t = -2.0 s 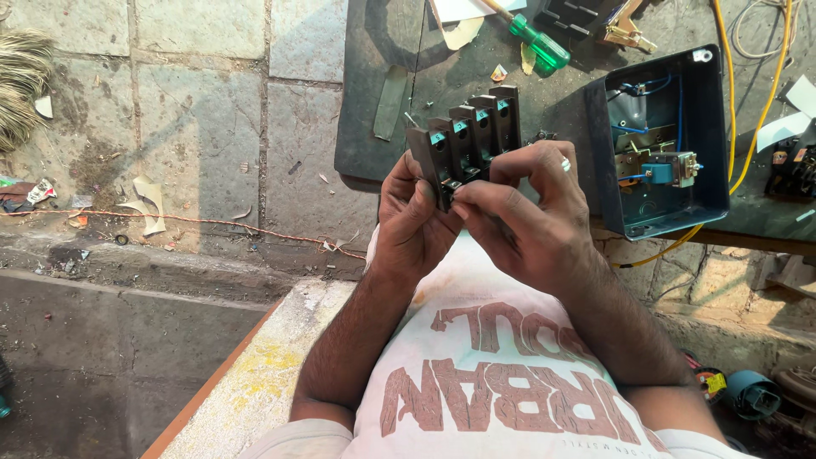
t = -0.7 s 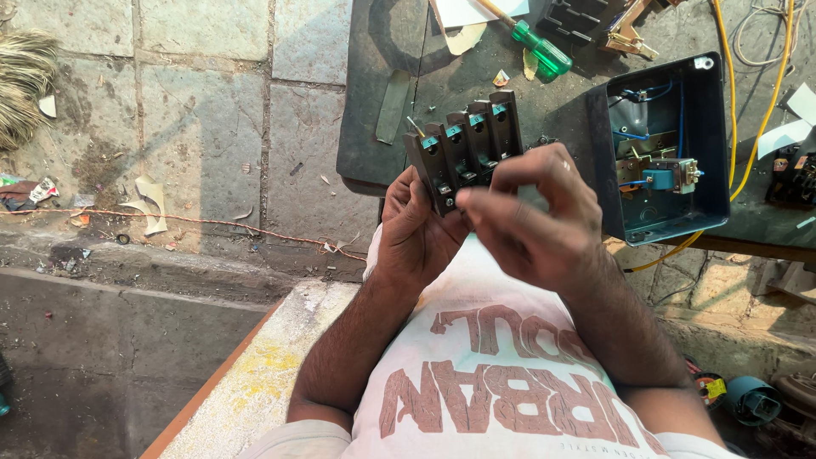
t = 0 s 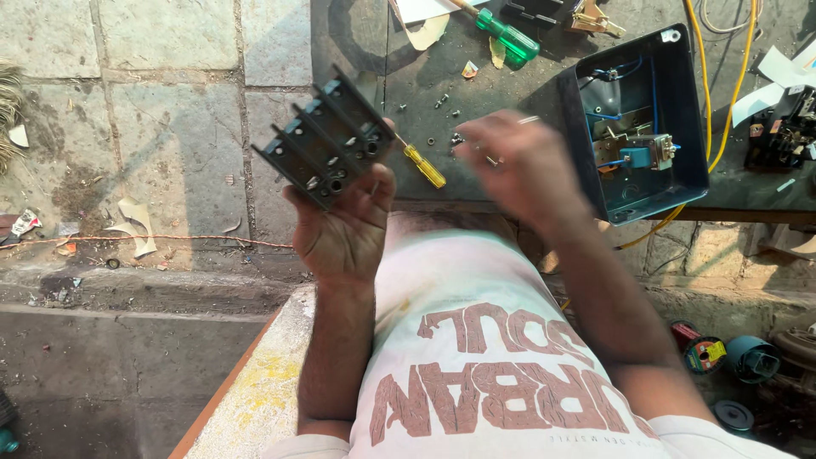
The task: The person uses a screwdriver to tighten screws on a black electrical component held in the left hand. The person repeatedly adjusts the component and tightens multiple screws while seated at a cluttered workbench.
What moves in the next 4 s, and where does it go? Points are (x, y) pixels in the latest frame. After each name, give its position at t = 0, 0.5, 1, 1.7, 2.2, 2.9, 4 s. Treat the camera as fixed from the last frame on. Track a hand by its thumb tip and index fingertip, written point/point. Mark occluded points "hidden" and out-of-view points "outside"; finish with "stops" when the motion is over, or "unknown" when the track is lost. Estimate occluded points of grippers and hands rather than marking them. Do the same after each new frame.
black ribbed terminal block: (324, 140) (331, 149) (361, 142) (379, 137) (391, 138) (390, 136) (368, 148)
green-handled screwdriver: (479, 17) (479, 14) (526, 12) (522, 232) (534, 238) (544, 231) (757, 347)
left hand: (286, 194)/(313, 140) (296, 203)/(311, 175) (321, 185)/(343, 160) (348, 187)/(359, 191) (365, 191)/(366, 194) (363, 184)/(368, 191) (362, 182)/(369, 160)
right hand: (462, 152)/(462, 133) (507, 54)/(528, 30) (554, 72)/(541, 54) (591, 237)/(582, 201) (587, 255)/(597, 213) (570, 259)/(601, 227) (549, 305)/(606, 283)

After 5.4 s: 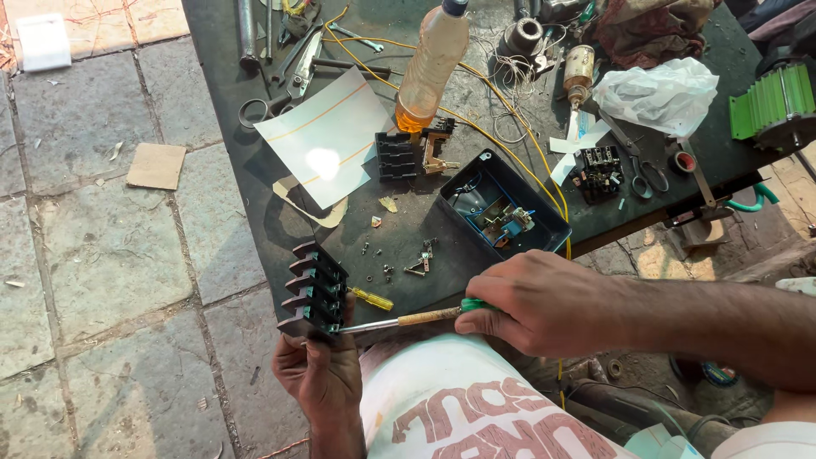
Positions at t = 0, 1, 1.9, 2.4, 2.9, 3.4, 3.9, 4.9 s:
black ribbed terminal block: (315, 295) (396, 330) (381, 325) (349, 307) (335, 332) (318, 312) (333, 301) (311, 279)
green-handled screwdriver: (446, 314) hidden hidden (500, 271) (489, 303) (490, 306) (509, 296) (504, 297)
left hand: (308, 343)/(310, 324) (381, 383)/(360, 380) (378, 379)/(366, 408) (370, 385)/(340, 369) (364, 406)/(343, 374) (344, 404)/(326, 376) (349, 380)/(345, 352) (312, 339)/(316, 334)
right hand: (468, 335)/(493, 318) (485, 290)/(473, 261) (493, 300)/(478, 273) (500, 277)/(498, 240) (493, 304)/(489, 270) (506, 322)/(497, 284) (526, 309)/(531, 272) (546, 315)/(525, 280)

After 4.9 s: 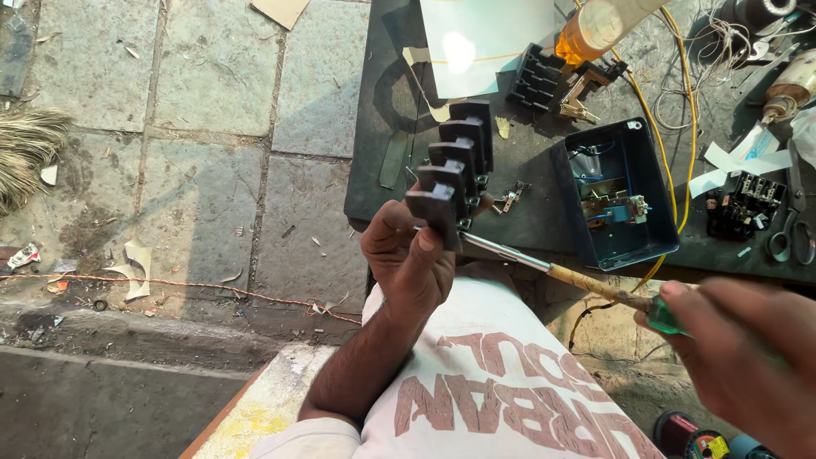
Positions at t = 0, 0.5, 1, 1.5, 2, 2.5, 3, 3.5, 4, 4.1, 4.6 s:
black ribbed terminal block: (454, 173) (450, 166) (448, 162) (451, 164) (446, 162) (449, 158) (469, 161) (396, 162) (411, 177) stops
green-handled screwdriver: (625, 298) (609, 278) (602, 271) (611, 270) (609, 262) (611, 270) (619, 257) (568, 214) (534, 194) (533, 194) (527, 188)
left hand: (426, 233)/(428, 230) (420, 218)/(419, 219) (421, 215)/(418, 212) (418, 210)/(417, 213) (421, 209)/(418, 208) (415, 208)/(414, 209) (434, 200)/(438, 206) (357, 201)/(364, 171) (392, 220)/(389, 187) (390, 220)/(391, 189) (384, 215)/(385, 184)
right hand: (662, 339)/(667, 293) (629, 313)/(644, 274) (637, 312)/(639, 256) (694, 286)/(654, 258) (640, 302)/(647, 252) (667, 309)/(647, 271) (647, 290)/(661, 243) (574, 237)/(581, 216) (526, 234)/(532, 210) (527, 235)/(533, 210) (508, 226)/(511, 206)

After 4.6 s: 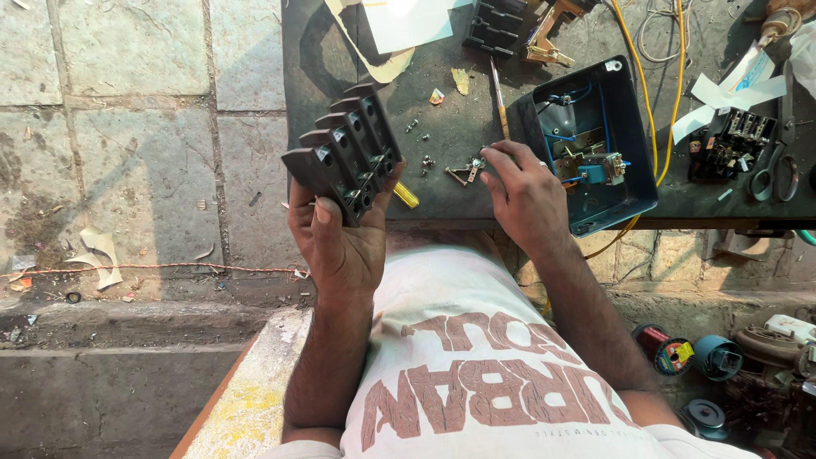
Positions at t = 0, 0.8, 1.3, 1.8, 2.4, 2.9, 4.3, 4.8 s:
black ribbed terminal block: (345, 152) (344, 153) (342, 154) (390, 170) (478, 200) (475, 241) (496, 301) (501, 280)
small bent metal contact strip: hidden hidden hidden (501, 171) (563, 173) (523, 231) hidden hidden
left hand: (321, 208)/(321, 162) (323, 204)/(324, 157) (324, 205)/(323, 160) (428, 220)/(336, 139) (495, 247)/(450, 174) (483, 285)/(403, 171) (480, 352)/(459, 258) (489, 315)/(472, 247)
right hand: (485, 179)/(486, 154) (487, 155)/(488, 130) (488, 167)/(491, 157) (511, 162)/(506, 165) (578, 171)/(575, 160) (548, 229)/(548, 227) (527, 369)/(544, 238) (515, 332)/(552, 257)

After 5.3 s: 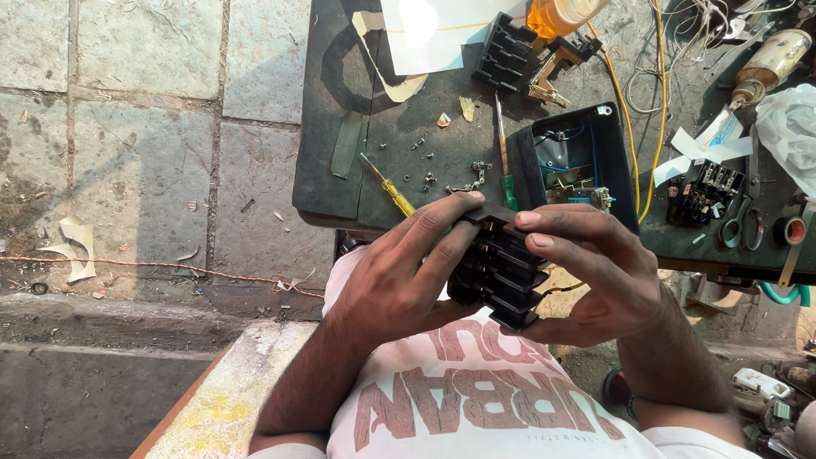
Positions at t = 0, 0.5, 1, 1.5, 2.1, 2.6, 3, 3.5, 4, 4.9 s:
black ribbed terminal block: (500, 265) (498, 286) (260, 235) (271, 202) (298, 191) (356, 196) (377, 200) (422, 181) (501, 199) (418, 187)
left hand: (485, 290)/(474, 219) (493, 316)/(466, 235) (249, 209)/(243, 186) (250, 295)/(290, 168) (251, 249)/(324, 161) (302, 261)/(373, 172) (332, 257)/(396, 168) (394, 244)/(425, 173) (486, 257)/(495, 184) (372, 232)/(440, 179)
right hand: (510, 331)/(536, 240) (498, 344)/(539, 262) (500, 195)/(504, 172) (431, 170)/(427, 157) (397, 148)/(404, 146) (386, 218)/(396, 197) (438, 216)/(423, 203) (513, 212)/(484, 196) (578, 231)/(567, 208) (507, 203)/(525, 175)

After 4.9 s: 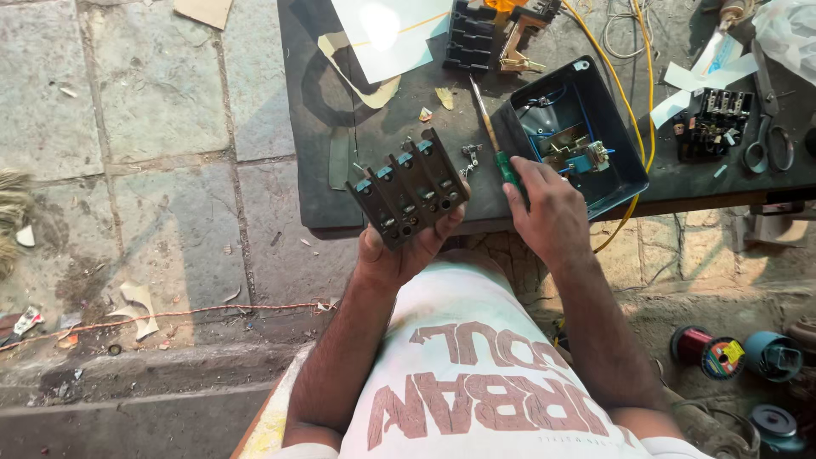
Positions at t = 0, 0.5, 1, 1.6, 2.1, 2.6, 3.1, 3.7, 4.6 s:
black ribbed terminal block: (407, 189) (399, 183) (397, 207) (465, 203) (460, 216) (448, 240) (382, 233) (362, 242) (364, 246)
green-handled screwdriver: (495, 143) (500, 157) (512, 169) (684, 296) (652, 282) (666, 279) (683, 310) (678, 312) (659, 310)
left hand: (373, 237)/(427, 177) (357, 223)/(418, 170) (374, 262)/(409, 172) (453, 274)/(467, 155) (459, 285)/(486, 187) (456, 294)/(469, 197) (372, 198)/(405, 195) (355, 202)/(386, 193) (364, 223)/(386, 194)
right hand: (504, 184)/(514, 154) (498, 202)/(517, 182) (516, 211)/(525, 170) (700, 336)/(720, 292) (684, 338)/(685, 276) (692, 320)/(722, 280) (667, 339)/(739, 307) (712, 325)/(748, 307) (692, 377)/(725, 330)

